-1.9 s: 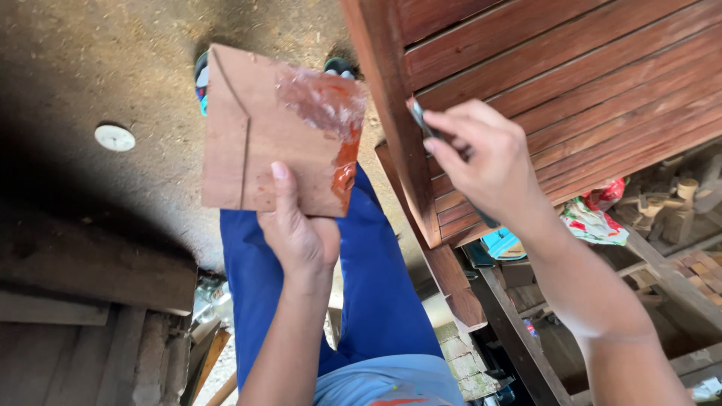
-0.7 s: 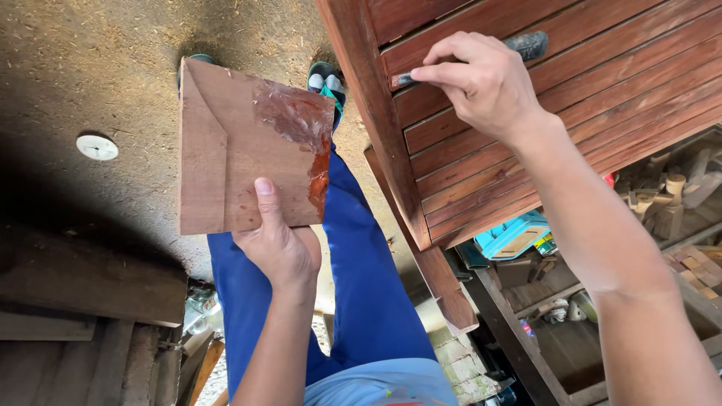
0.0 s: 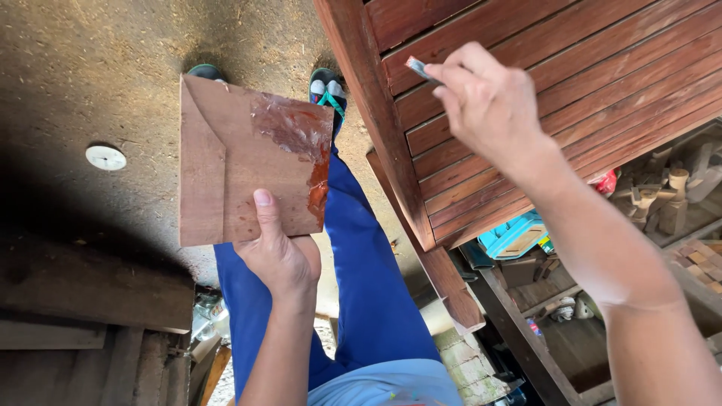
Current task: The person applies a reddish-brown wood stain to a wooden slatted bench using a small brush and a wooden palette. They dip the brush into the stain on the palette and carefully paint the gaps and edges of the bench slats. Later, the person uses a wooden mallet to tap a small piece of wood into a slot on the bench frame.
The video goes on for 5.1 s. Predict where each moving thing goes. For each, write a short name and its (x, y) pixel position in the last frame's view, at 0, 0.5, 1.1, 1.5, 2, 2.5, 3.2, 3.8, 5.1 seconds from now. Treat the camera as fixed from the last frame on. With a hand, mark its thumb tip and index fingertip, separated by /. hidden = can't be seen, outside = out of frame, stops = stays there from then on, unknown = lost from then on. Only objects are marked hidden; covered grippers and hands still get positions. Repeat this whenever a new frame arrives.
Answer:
square wooden palette with reddish-brown paste: (253, 160) (222, 163) (242, 149) (189, 157) (245, 135) (368, 158) (374, 146) outside (506, 44)
small metal scraper with dark handle: (457, 90) (433, 152) (441, 166) (428, 114) (448, 219) (448, 287) (440, 281) (480, 167) (444, 233)
left hand: (261, 195)/(226, 175) (228, 197)/(205, 173) (218, 174)/(208, 152) (169, 195)/(159, 158) (221, 163)/(214, 147) (360, 177)/(344, 161) (381, 148)/(358, 137) outside (526, 21)/(490, 8)
right hand: (439, 80)/(436, 72) (407, 125)/(404, 106) (421, 142)/(419, 118) (411, 106)/(409, 77) (437, 193)/(442, 162) (445, 261)/(445, 238) (424, 259)/(427, 250) (481, 139)/(478, 126) (430, 197)/(449, 180)

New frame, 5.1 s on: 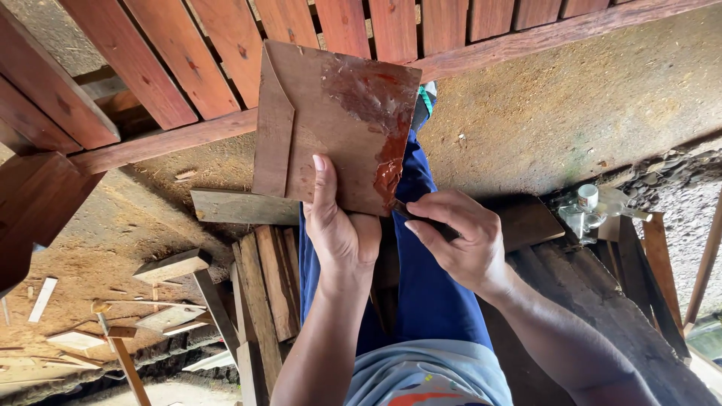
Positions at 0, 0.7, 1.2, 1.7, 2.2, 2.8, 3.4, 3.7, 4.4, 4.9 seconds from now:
square wooden palette with reddish-brown paste: (334, 130) (342, 139) (282, 78) (285, 103) (391, 49) (373, 32) outside outside outside (287, 3)
small metal scraper with dark handle: (440, 228) (458, 265) (445, 216) (444, 221) (536, 181) (538, 158) (454, 170) (428, 180) (424, 179) (437, 174)
left hand: (313, 147)/(311, 139) (311, 163)/(310, 145) (283, 124)/(234, 92) (268, 149)/(246, 105) (384, 107)/(319, 47) (364, 83)/(312, 37) (261, 41)/(218, 11) (259, 51)/(204, 17) (239, 26)/(238, 23) (297, 74)/(240, 49)
right hand: (410, 220)/(406, 204) (428, 237)/(409, 231) (423, 204)/(414, 195) (428, 223)/(419, 204) (523, 180)/(517, 157) (519, 162)/(524, 127) (427, 151)/(418, 137) (403, 156)/(395, 153) (395, 160)/(385, 142) (414, 152)/(409, 155)

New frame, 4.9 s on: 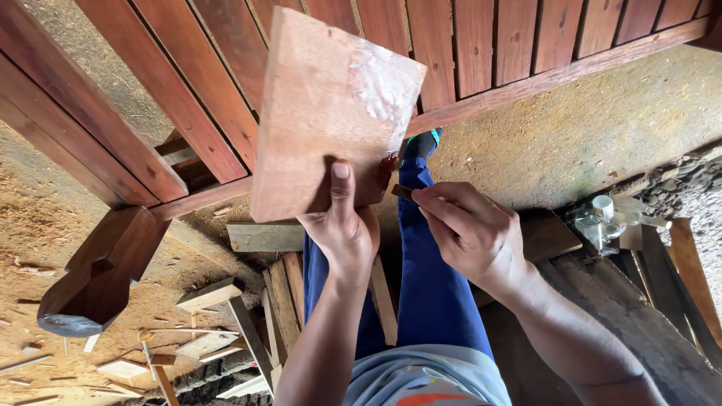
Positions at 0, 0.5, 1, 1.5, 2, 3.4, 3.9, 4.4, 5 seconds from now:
square wooden palette with reddish-brown paste: (334, 116) (305, 138) (313, 195) (312, 190) (309, 193) (322, 167) (293, 183) (301, 183) (301, 183)
small metal scraper with dark handle: (438, 214) (449, 218) (438, 154) (435, 149) (432, 171) (401, 233) (425, 161) (422, 155) (420, 154)
left hand: (342, 158)/(305, 144) (311, 182)/(265, 168) (317, 220)/(277, 204) (315, 217)/(275, 201) (311, 219)/(276, 203) (327, 193)/(292, 183) (299, 200)/(272, 193) (304, 199)/(280, 189) (303, 198)/(278, 194)
right hand: (421, 200)/(418, 202) (436, 199)/(423, 190) (431, 143)/(429, 130) (426, 139)/(426, 125) (424, 148)/(424, 135) (391, 225)/(384, 223) (420, 155)/(416, 138) (415, 145)/(418, 127) (414, 145)/(414, 132)

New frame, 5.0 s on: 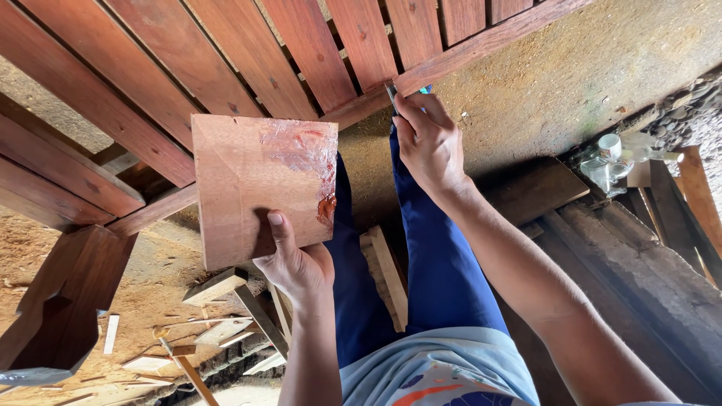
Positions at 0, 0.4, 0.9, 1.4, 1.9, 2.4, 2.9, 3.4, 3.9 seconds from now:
square wooden palette with reddish-brown paste: (266, 187) (269, 188) (268, 184) (274, 172) (248, 167) (252, 159) (272, 149) (262, 146) (252, 164)
small metal scraper with dark handle: (407, 126) (408, 136) (411, 143) (413, 150) (387, 160) (394, 178) (378, 218) (407, 218) (405, 133)
left hand: (271, 205)/(241, 204) (274, 206)/(244, 201) (277, 203)/(246, 198) (279, 195)/(246, 192) (253, 186)/(220, 175) (258, 186)/(218, 176) (286, 180)/(232, 175) (277, 180)/(229, 176) (263, 186)/(228, 183)
right hand: (399, 116)/(397, 100) (401, 113)/(397, 95) (400, 119)/(400, 103) (408, 117)/(416, 95) (384, 123)/(387, 104) (388, 150)/(386, 128) (359, 209)/(351, 204) (392, 199)/(376, 182) (398, 123)/(391, 101)

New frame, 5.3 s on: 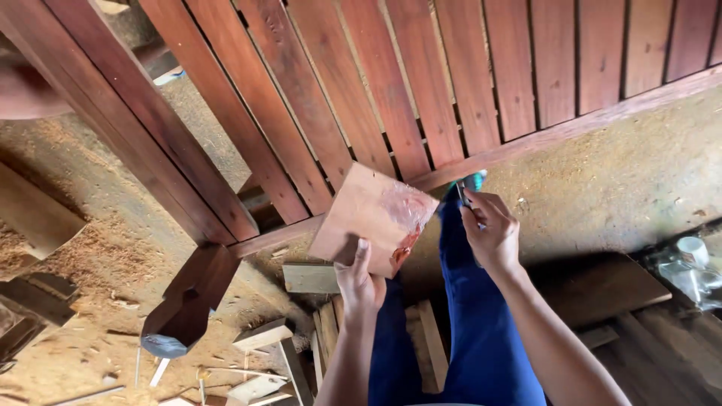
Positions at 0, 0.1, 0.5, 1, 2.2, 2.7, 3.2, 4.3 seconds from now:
square wooden palette with reddish-brown paste: (372, 220) (379, 228) (393, 264) (392, 262) (378, 208) (380, 210) (379, 211) (358, 233)
small metal scraper with dark handle: (473, 210) (480, 213) (469, 212) (464, 201) (473, 250) (456, 262) (461, 259) (460, 195)
left hand: (365, 232)/(352, 228) (370, 234)/(362, 231) (384, 278)/(369, 260) (383, 279)/(370, 260) (374, 226)/(359, 213) (382, 226)/(363, 214) (382, 227)/(366, 215) (356, 244)/(338, 237)
right hand: (467, 207)/(467, 189) (474, 209)/(474, 191) (464, 207)/(461, 193) (459, 195)/(458, 180) (459, 246)/(450, 230) (443, 256)/(436, 251) (452, 259)/(440, 247) (452, 189)/(453, 175)

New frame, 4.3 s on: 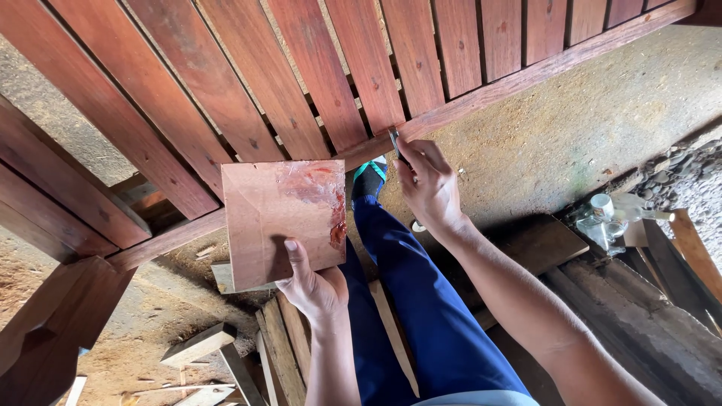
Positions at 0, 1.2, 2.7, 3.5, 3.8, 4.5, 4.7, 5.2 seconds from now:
square wooden palette with reddish-brown paste: (285, 222) (276, 229) (222, 198) (216, 195) (215, 196) (217, 197) (228, 189) (267, 159)
small metal scraper with dark handle: (408, 165) (407, 191) (406, 183) (394, 187) (382, 190) (372, 197) (396, 206) (375, 256)
left hand: (284, 237)/(260, 230) (275, 254)/(227, 231) (215, 224)/(179, 197) (210, 221)/(184, 193) (210, 221)/(187, 195) (211, 224)/(181, 196) (220, 206)/(187, 188) (264, 177)/(236, 164)
right hand: (398, 158)/(399, 140) (410, 164)/(416, 143) (415, 148)/(415, 135) (399, 147)/(402, 142) (391, 154)/(389, 148) (378, 158)/(377, 157) (399, 170)/(407, 152) (358, 242)/(351, 231)

